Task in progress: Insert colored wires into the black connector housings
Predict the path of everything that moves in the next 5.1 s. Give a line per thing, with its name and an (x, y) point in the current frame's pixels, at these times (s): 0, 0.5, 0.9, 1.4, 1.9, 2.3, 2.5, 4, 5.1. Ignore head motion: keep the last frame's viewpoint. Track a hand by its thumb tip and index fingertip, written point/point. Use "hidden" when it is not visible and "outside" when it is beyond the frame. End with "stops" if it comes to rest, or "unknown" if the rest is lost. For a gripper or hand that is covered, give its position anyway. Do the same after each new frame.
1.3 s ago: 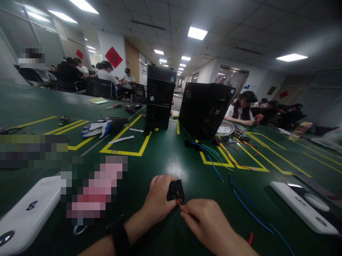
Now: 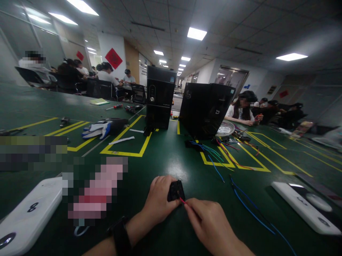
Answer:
red wire: (184, 203) (186, 204) (181, 204) (184, 203) (184, 204) (182, 205) (184, 204) (188, 203) (237, 189)
right hand: (189, 206)/(186, 213) (192, 208)/(190, 214) (186, 210)/(179, 206) (191, 206)/(183, 207) (192, 210)/(189, 213) (188, 213)/(184, 215) (193, 209)/(190, 213) (195, 205)/(191, 208) (239, 190)/(236, 192)

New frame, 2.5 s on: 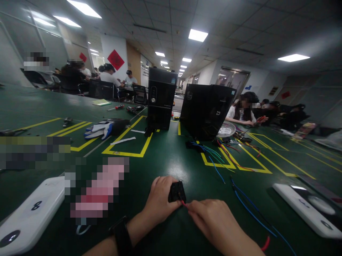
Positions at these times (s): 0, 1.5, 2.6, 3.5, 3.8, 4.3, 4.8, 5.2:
black connector housing: (177, 192) (177, 192) (177, 191) (177, 192) (177, 192) (172, 160) (174, 150) (174, 150)
red wire: (185, 205) (189, 204) (238, 190) (244, 189) (259, 207) stops
left hand: (181, 200)/(179, 187) (181, 200)/(179, 186) (181, 202)/(179, 186) (181, 203)/(178, 184) (181, 207)/(175, 175) (179, 206)/(170, 167) (180, 209)/(172, 169) (180, 208)/(172, 169)
right hand: (193, 210)/(191, 214) (196, 206)/(192, 209) (240, 192)/(237, 194) (244, 187)/(242, 182) (196, 195)/(186, 182) (175, 163)/(170, 154) (190, 144)/(192, 139) (197, 143)/(199, 140)

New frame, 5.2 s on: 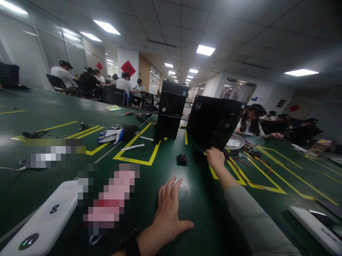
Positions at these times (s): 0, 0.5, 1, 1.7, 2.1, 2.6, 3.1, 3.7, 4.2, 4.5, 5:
black connector housing with blue wires: (199, 154) (205, 165) (191, 208) (188, 208) (189, 208) (187, 207) (188, 207) (189, 209) stops
blue wire: hidden (235, 207) (208, 219) (202, 226) (201, 222) (198, 216) (201, 213) (201, 216) stops
left hand: (190, 226)/(182, 181) (189, 212)/(183, 183) (192, 217)/(187, 190) (191, 219)/(191, 202) (192, 217)/(192, 201) (188, 215)/(191, 200) (190, 215)/(192, 202) (192, 218)/(192, 202) (192, 218)/(193, 202) stops
right hand: (205, 154)/(208, 152) (217, 167)/(214, 165) (208, 220)/(200, 217) (203, 234)/(196, 210) (203, 242)/(195, 208) (197, 219)/(194, 220) (204, 214)/(200, 217) (202, 222)/(199, 227) (203, 218)/(201, 226) (203, 224)/(201, 230) (205, 218)/(200, 222)

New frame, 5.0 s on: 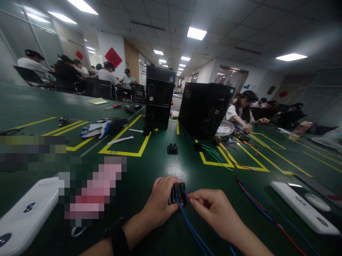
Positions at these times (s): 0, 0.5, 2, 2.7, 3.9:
blue wire: (189, 198) (191, 203) (190, 196) (190, 197) (191, 142)
right hand: (191, 199)/(186, 203) (191, 207)/(185, 206) (190, 197)/(186, 201) (192, 200)/(186, 200) (189, 142)/(188, 142)

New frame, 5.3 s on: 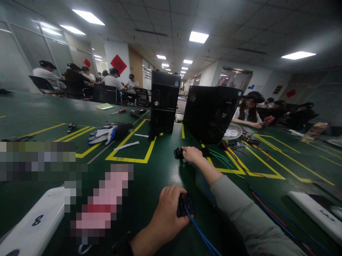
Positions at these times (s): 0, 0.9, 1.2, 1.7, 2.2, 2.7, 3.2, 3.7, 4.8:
black connector housing: (179, 153) (196, 154) stops
right hand: (183, 153)/(184, 150) (199, 156)/(200, 152) (198, 154)/(199, 147) (194, 218)/(195, 223) (192, 219)/(196, 227) (201, 223)/(193, 218) (200, 223)/(194, 231) (202, 215)/(196, 220) (200, 228)/(194, 232)

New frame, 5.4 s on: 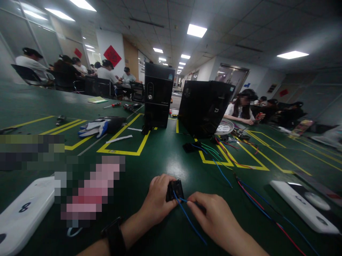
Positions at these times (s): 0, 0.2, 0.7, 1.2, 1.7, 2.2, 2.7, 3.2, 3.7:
right hand: (190, 202)/(188, 207) (186, 208)/(183, 215) (184, 212)/(182, 220) (192, 207)/(191, 215) (188, 205)/(186, 212) (183, 213)/(183, 223) (193, 200)/(192, 208) (186, 208)/(182, 211) (187, 206)/(182, 210)

